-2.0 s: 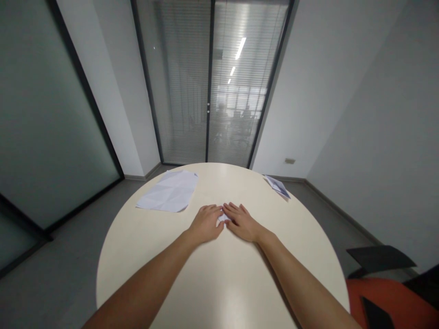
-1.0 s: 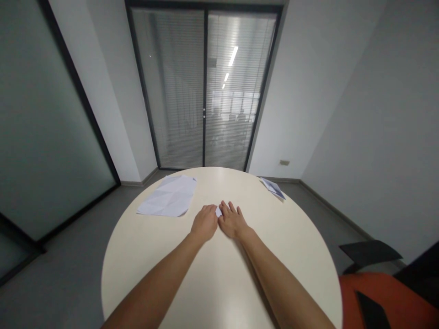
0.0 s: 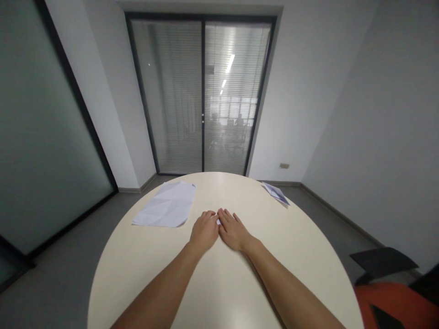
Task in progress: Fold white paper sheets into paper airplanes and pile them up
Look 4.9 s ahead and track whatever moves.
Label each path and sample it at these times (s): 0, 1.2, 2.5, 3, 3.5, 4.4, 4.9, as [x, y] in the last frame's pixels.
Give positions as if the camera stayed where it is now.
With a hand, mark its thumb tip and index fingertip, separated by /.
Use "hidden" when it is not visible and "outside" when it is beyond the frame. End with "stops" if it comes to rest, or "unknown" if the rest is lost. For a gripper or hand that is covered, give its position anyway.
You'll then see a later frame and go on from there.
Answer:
small folded white paper: [219, 222] [218, 221] [220, 223] [219, 222] [223, 230] [224, 218] [224, 216]
left hand: [215, 223]/[220, 216] [218, 222]/[220, 219] [216, 221]/[219, 217] [217, 222]/[218, 217] [216, 224]/[220, 222] [220, 214]/[222, 213] [217, 212]/[218, 211]

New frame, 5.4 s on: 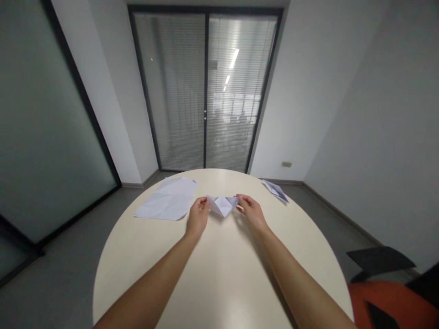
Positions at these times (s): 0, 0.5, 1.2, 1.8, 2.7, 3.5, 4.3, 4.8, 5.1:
small folded white paper: [223, 206] [223, 202] [222, 203] [222, 204] [223, 216] [217, 221] [220, 218] [220, 211] [233, 202]
left hand: [210, 200]/[209, 200] [205, 198]/[204, 201] [203, 198]/[201, 201] [208, 201]/[208, 201] [208, 206]/[206, 194] [216, 223]/[217, 212] [219, 220]/[213, 206] [212, 218]/[206, 202] [212, 219]/[206, 203]
right hand: [238, 196]/[236, 197] [243, 195]/[241, 196] [242, 196]/[241, 199] [221, 220]/[232, 188] [226, 216]/[226, 215] [218, 226]/[218, 212] [228, 221]/[225, 212] [229, 221]/[228, 211] [243, 212]/[241, 200]

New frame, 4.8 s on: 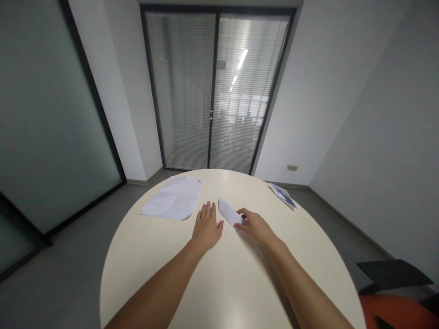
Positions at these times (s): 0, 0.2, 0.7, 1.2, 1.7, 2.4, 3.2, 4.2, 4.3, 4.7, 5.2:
small folded white paper: [230, 214] [243, 205] [270, 188] [270, 189] [270, 190] [276, 194] stops
white paper sheet: [174, 197] [174, 197] [174, 197] [174, 197] [174, 197] [172, 197] [173, 196] [242, 243] [245, 244] [246, 247] [232, 228]
left hand: [220, 220]/[214, 204] [220, 221]/[214, 205] [220, 220]/[215, 205] [220, 219]/[215, 205] [210, 212]/[207, 198] [188, 204]/[187, 206] [192, 200]/[193, 197] [242, 249]/[239, 227] [244, 254]/[242, 229] [247, 258]/[245, 231] [236, 235]/[229, 217]
right hand: [238, 225]/[236, 214] [253, 216]/[251, 203] [276, 198]/[270, 193] unknown

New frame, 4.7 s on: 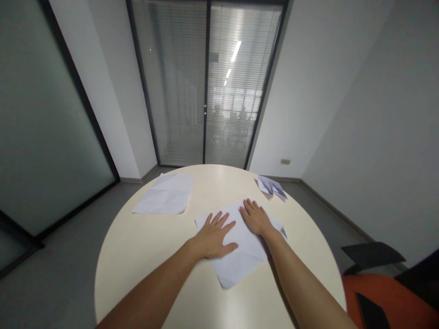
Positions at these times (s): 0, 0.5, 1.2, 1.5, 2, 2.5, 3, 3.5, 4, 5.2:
white paper sheet: [238, 238] [225, 220] [224, 219] [226, 219] [218, 212] [220, 211] [226, 207] [224, 204] [225, 202] [229, 199]
left hand: [237, 247]/[236, 222] [227, 227]/[221, 210] [217, 220]/[218, 209] [219, 219]/[214, 215] [213, 214]/[214, 206] [217, 218]/[217, 207] [228, 233]/[228, 217] [228, 230]/[224, 211] [223, 225]/[221, 213] [209, 201]/[206, 204]
right hand: [241, 209]/[244, 201] [222, 216]/[221, 207] [224, 220]/[226, 206] [238, 213]/[240, 203] [219, 224]/[216, 211] [230, 219]/[232, 207] [236, 215]/[236, 205] [233, 219]/[230, 208] [231, 220]/[228, 212] [250, 206]/[254, 209]

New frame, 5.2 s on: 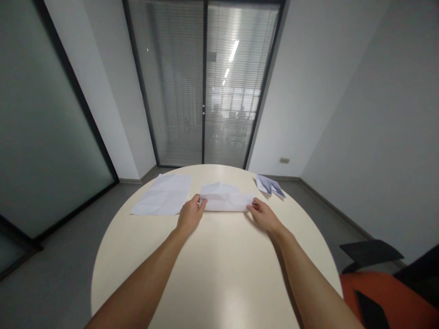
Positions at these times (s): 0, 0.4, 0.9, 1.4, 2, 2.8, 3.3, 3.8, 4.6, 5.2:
white paper sheet: [225, 198] [225, 199] [227, 199] [224, 202] [224, 203] [224, 217] [226, 218] [224, 221] stops
left hand: [205, 201]/[203, 204] [206, 202]/[204, 196] [206, 204]/[201, 192] [205, 206]/[199, 193] [214, 218]/[216, 199] [222, 225]/[218, 207] [225, 225]/[218, 208] [223, 224]/[219, 210] [225, 227]/[220, 209] [217, 221]/[215, 207]
right hand: [246, 205]/[251, 209] [247, 202]/[248, 204] [248, 200]/[248, 201] [246, 204]/[246, 196] [242, 208]/[241, 199] [223, 218]/[217, 208] [236, 211]/[237, 202] [242, 209]/[240, 207] unknown

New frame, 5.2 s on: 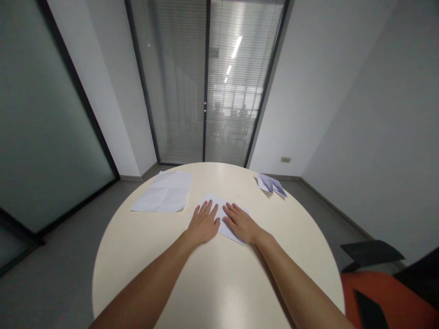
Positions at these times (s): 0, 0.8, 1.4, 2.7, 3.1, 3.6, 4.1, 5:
white paper sheet: [224, 218] [222, 217] [224, 218] [221, 214] [221, 213] [222, 211] [222, 210] [221, 205]
left hand: [218, 219]/[217, 205] [218, 217]/[216, 205] [218, 219]/[218, 207] [219, 216]/[217, 206] [220, 218]/[218, 208] [219, 216]/[218, 206] [219, 219]/[222, 214] [220, 220]/[221, 221]
right hand: [223, 220]/[221, 207] [227, 218]/[223, 207] [231, 216]/[229, 205] [223, 226]/[227, 206] [225, 234]/[227, 207] [235, 238]/[234, 209] [230, 239]/[227, 213] [235, 220]/[235, 225]

